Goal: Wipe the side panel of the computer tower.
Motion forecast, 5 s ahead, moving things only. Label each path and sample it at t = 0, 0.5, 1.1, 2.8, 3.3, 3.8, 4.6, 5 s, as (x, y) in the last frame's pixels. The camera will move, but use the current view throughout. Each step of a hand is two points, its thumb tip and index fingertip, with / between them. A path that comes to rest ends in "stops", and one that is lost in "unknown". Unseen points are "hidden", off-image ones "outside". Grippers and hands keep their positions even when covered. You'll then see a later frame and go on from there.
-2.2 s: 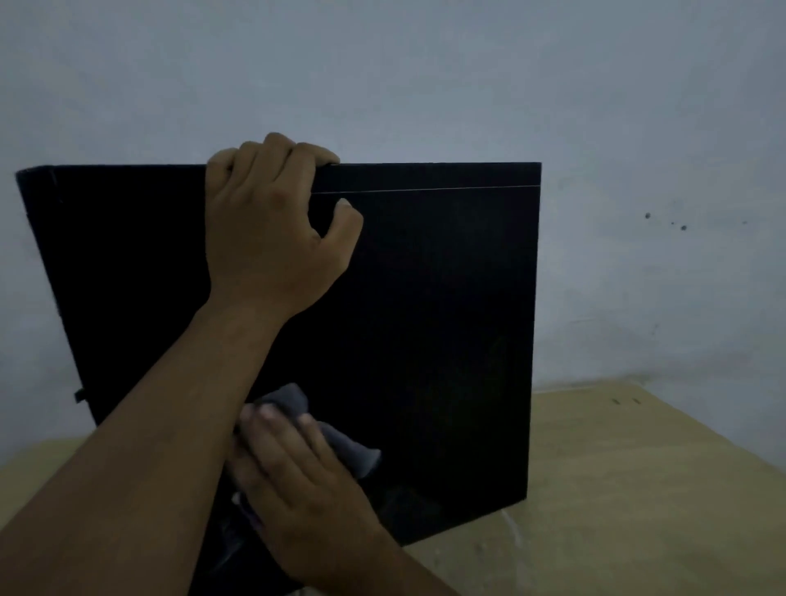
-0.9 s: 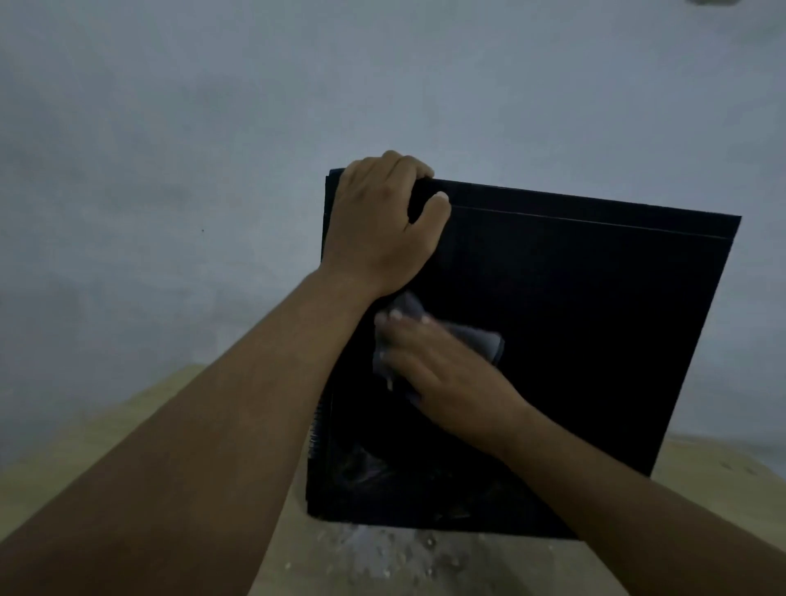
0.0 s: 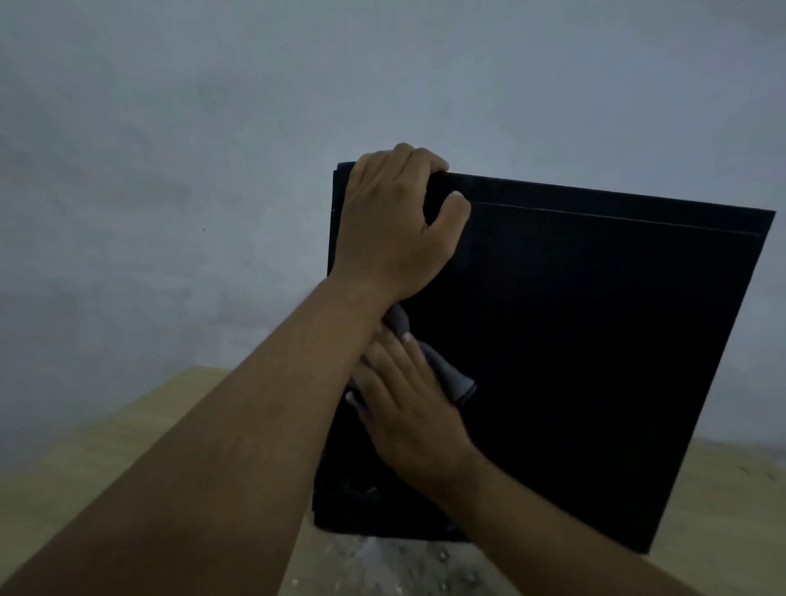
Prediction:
gray and purple cleaning cloth: (411, 362) (390, 406) (399, 399) hidden (457, 499) (415, 469) (430, 475) (554, 500)
left hand: (454, 183)/(447, 172) (456, 187)/(447, 173) (453, 188)/(447, 171) (451, 199)/(442, 177) (449, 197)/(441, 175) (449, 201)/(441, 174) stops
right hand: (357, 384)/(354, 349) (344, 444)/(337, 415) (356, 432)/(356, 414) unknown

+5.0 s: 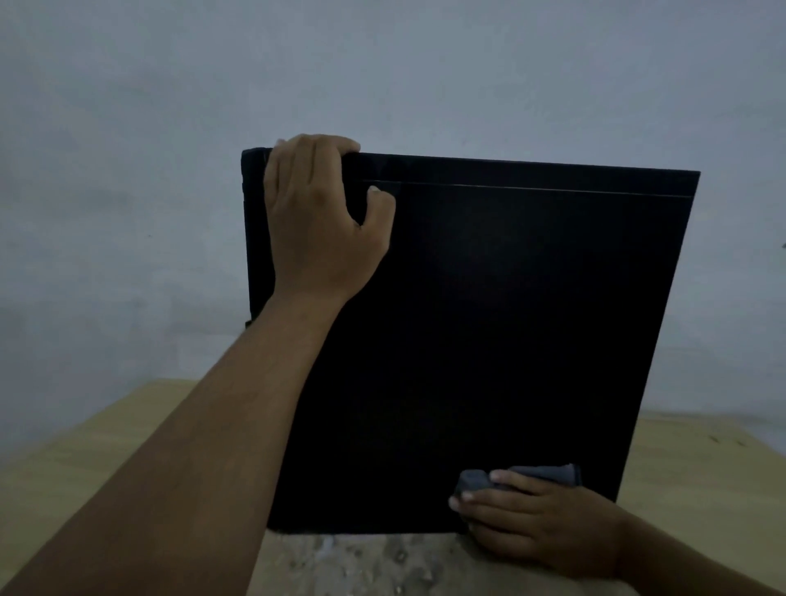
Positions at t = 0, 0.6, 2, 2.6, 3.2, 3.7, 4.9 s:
black computer tower: (457, 348) (457, 348) (457, 348) (457, 348) (457, 348) (457, 348) (426, 346)
gray and purple cleaning cloth: (513, 489) (465, 383) (565, 343) (608, 288) (393, 271) (514, 189) (664, 186)
left hand: (368, 183)/(353, 153) (363, 185)/(351, 152) (355, 181)/(350, 157) (321, 158)/(356, 152) (321, 149)/(359, 152) (329, 147)/(358, 153) (297, 157)/(317, 155)
right hand: (496, 532)/(463, 511) (442, 401)/(419, 363) (538, 336)/(554, 301) (602, 248)/(631, 238) (333, 301)/(320, 242) (477, 183)/(492, 129) (670, 144)/(670, 167)

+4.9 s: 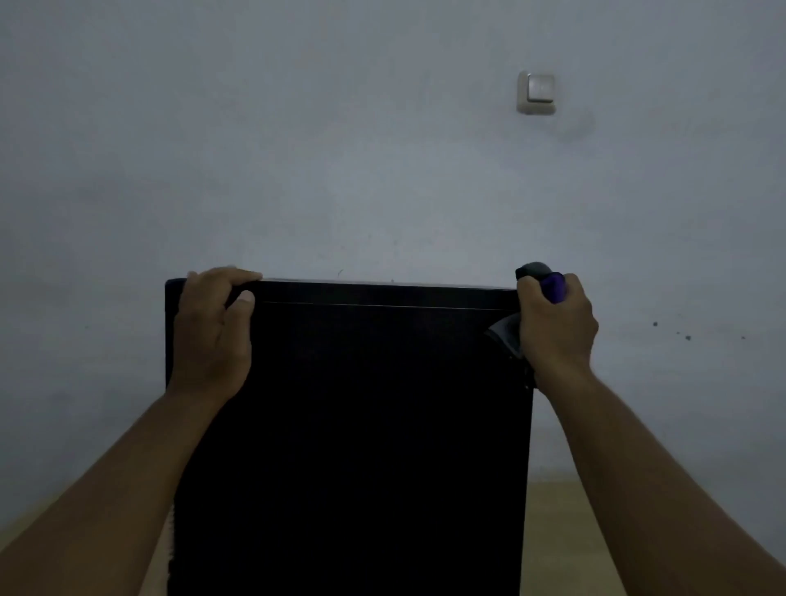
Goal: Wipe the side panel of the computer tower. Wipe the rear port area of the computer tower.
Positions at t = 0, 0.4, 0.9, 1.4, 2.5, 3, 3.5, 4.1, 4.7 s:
black computer tower: (350, 449) (348, 471) (371, 486) (389, 487) (385, 489) (385, 489) (385, 489) (385, 489) (375, 503)
gray and purple cleaning cloth: (531, 305) (486, 328) (529, 366) (533, 399) (382, 362) (361, 364) (311, 377) (308, 381) (281, 323)
left hand: (237, 290)/(257, 279) (327, 276)/(305, 258) (476, 293)/(404, 254) (219, 264)/(318, 285) (253, 270)/(302, 285) (215, 267)/(296, 286) (177, 257)/(285, 286) (178, 265)/(289, 290) (178, 260)/(292, 288)
right hand: (529, 277)/(533, 291) (471, 298)/(504, 316) (526, 324)/(508, 337) (531, 359)/(520, 366) (348, 375)/(357, 288) (290, 359)/(343, 272) (248, 414)/(221, 356) (234, 363)/(262, 339) (224, 281)/(230, 268)

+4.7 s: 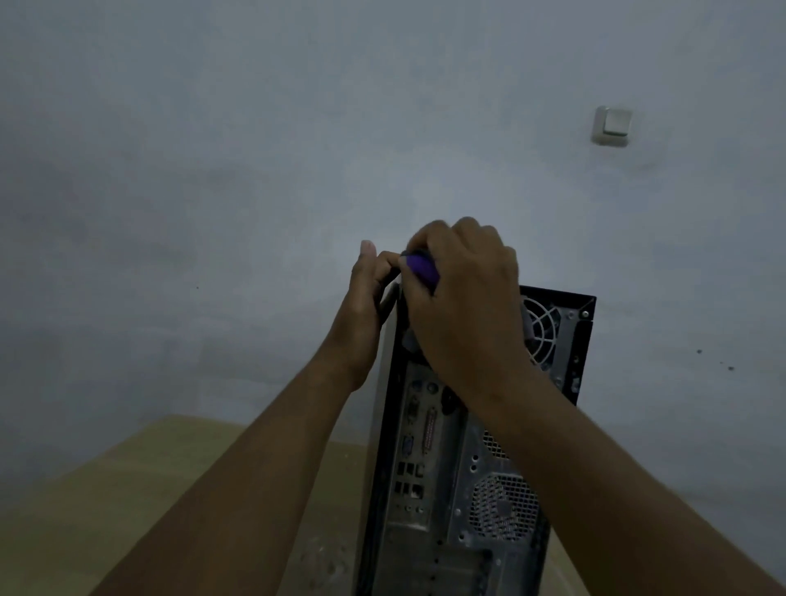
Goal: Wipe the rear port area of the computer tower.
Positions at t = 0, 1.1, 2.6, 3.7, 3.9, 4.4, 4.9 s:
gray and purple cleaning cloth: (445, 295) (460, 290) (534, 339) (571, 342) (560, 362) (585, 365) (581, 364)
left hand: (366, 243)/(429, 273) (370, 240)/(427, 276) (399, 260)/(428, 272) (417, 251)/(428, 271) (423, 250)/(424, 270) (421, 258)/(424, 269) (419, 257)/(425, 268)
right hand: (410, 262)/(414, 253) (421, 240)/(435, 244) (492, 293)/(502, 293) (570, 304)/(576, 292) (537, 325)/(542, 314) (584, 327)/(592, 325) (581, 323)/(587, 329)

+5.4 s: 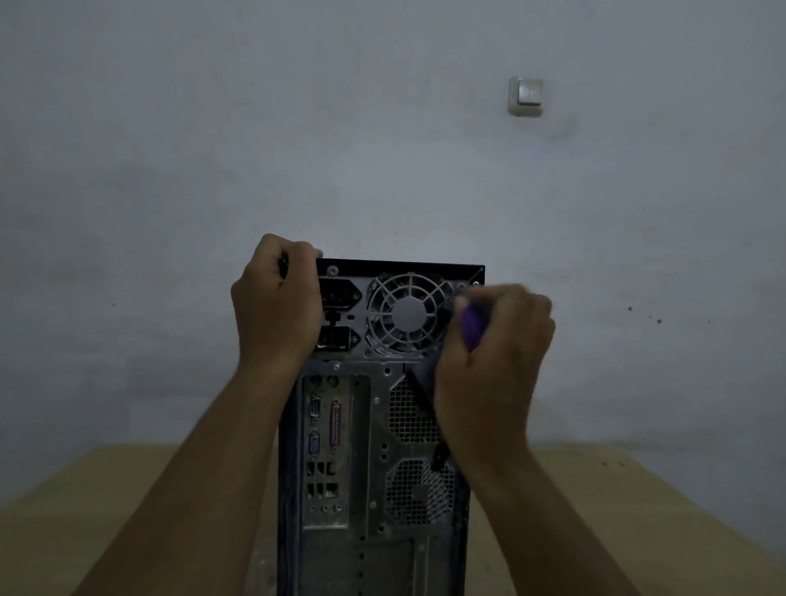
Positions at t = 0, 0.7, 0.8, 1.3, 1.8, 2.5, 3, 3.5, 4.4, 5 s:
gray and purple cleaning cloth: (467, 342) (402, 382) (400, 397) (396, 353) (384, 353) (389, 358) (381, 354) (386, 346) (361, 325) (363, 324)
left hand: (295, 245)/(317, 254) (297, 245)/(311, 260) (297, 243)/(309, 262) (307, 241)/(319, 259) (307, 243)/(316, 261) (307, 243)/(315, 263) (303, 248)/(316, 266) (280, 246)/(316, 263) (229, 239)/(314, 261) (222, 247)/(314, 261)
right hand: (462, 306)/(463, 302) (368, 352)/(365, 347) (358, 367)/(360, 362) (353, 324)/(355, 310) (346, 309)/(353, 319) (361, 316)/(367, 329) (342, 324)/(347, 315) (347, 318)/(354, 310) (306, 325)/(310, 315) (306, 315)/(309, 303)

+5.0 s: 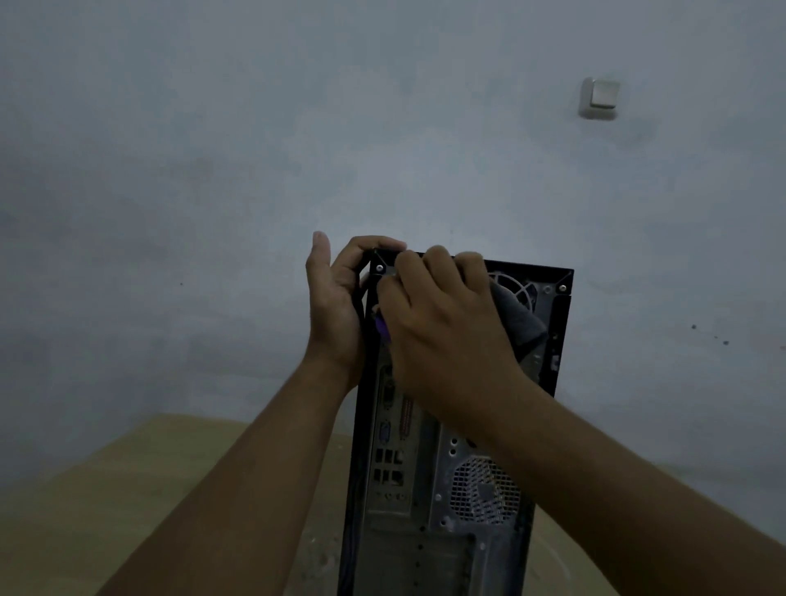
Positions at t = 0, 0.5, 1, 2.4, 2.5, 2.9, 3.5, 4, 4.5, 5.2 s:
gray and purple cleaning cloth: (454, 320) (445, 295) (433, 350) (473, 384) (465, 380) (447, 371) (478, 364) (503, 405) (487, 356) (435, 364)
left hand: (322, 235)/(402, 254) (328, 232)/(406, 251) (314, 228)/(400, 252) (338, 237)/(404, 252) (338, 239)/(403, 252) (344, 236)/(405, 254) (358, 237)/(409, 249) (358, 239)/(406, 252) (359, 239)/(405, 252) (347, 242)/(402, 254)
right hand: (400, 306)/(401, 295) (395, 280)/(396, 270) (377, 341)/(377, 325) (436, 368)/(448, 337) (421, 366)/(437, 332) (418, 353)/(431, 343) (421, 356)/(435, 339) (444, 388)/(460, 367) (431, 347)/(430, 335) (414, 344)/(411, 339)

